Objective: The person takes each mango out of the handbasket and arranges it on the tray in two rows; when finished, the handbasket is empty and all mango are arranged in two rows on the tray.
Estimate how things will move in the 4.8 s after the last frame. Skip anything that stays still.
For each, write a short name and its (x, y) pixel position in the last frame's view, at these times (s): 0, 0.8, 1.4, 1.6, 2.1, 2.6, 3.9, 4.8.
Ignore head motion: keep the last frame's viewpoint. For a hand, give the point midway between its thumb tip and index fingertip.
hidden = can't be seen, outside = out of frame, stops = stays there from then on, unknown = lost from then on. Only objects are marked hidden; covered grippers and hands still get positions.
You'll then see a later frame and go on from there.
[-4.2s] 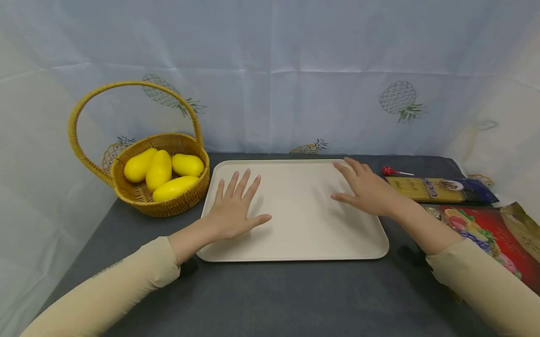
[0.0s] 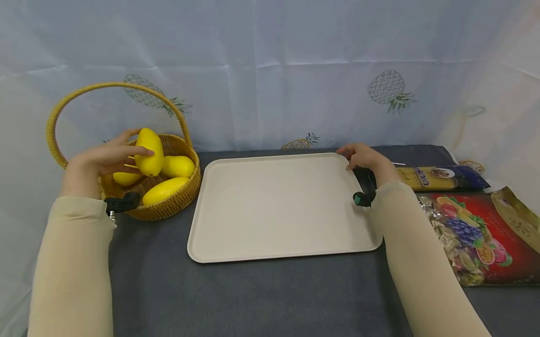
yellow mango: (149, 153) (207, 142) (257, 143) (275, 151) (299, 157) (302, 165) (297, 165) (292, 165)
left hand: (142, 139) (199, 129) (251, 132) (270, 140) (294, 147) (301, 155) (291, 161) (280, 154)

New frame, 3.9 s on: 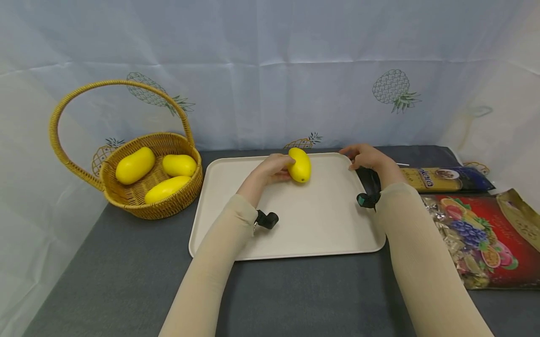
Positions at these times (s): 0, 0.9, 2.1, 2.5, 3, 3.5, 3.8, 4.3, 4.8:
left hand: (293, 161) (283, 154) (220, 114) (202, 114) (182, 120) (162, 128) (156, 130) (160, 141) (177, 159)

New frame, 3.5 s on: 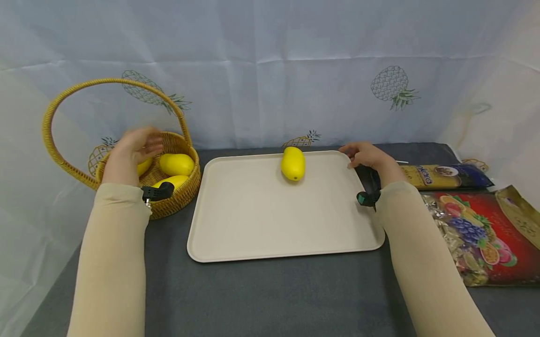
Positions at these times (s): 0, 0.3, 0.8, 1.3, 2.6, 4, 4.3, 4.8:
yellow mango: (176, 164) (176, 164) (176, 164) (176, 164) (179, 155) (236, 142) (249, 146) (260, 154)
left hand: (158, 127) (153, 129) (156, 140) (174, 158) (172, 144) (234, 129) (246, 135) (257, 145)

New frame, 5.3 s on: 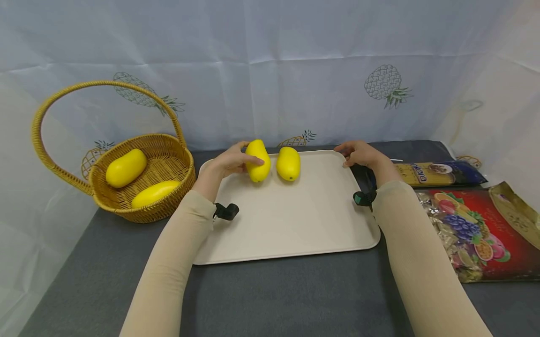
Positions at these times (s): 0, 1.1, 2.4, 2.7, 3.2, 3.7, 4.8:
left hand: (255, 152) (258, 155) (251, 149) (246, 140) (230, 123) (192, 113) (127, 122)

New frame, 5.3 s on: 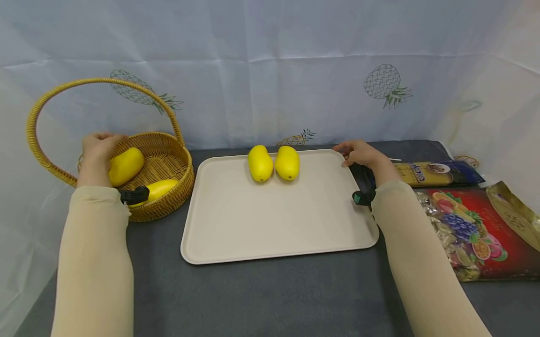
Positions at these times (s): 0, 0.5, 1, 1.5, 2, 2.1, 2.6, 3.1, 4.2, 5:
yellow mango: (126, 166) (126, 166) (127, 167) (132, 158) (137, 151) (139, 145) (158, 140) (194, 140) (255, 164) (279, 190)
left hand: (115, 130) (121, 148) (123, 155) unknown

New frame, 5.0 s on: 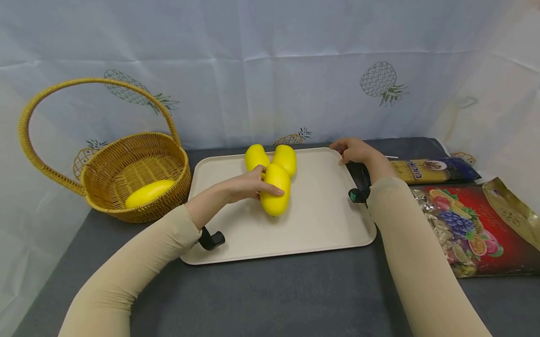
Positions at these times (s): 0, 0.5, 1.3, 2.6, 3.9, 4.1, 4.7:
yellow mango: (276, 189) (285, 201) (292, 204) (287, 203) stops
left hand: (274, 180) (287, 190) (297, 200) (275, 180) (171, 138) (164, 139) (158, 163)

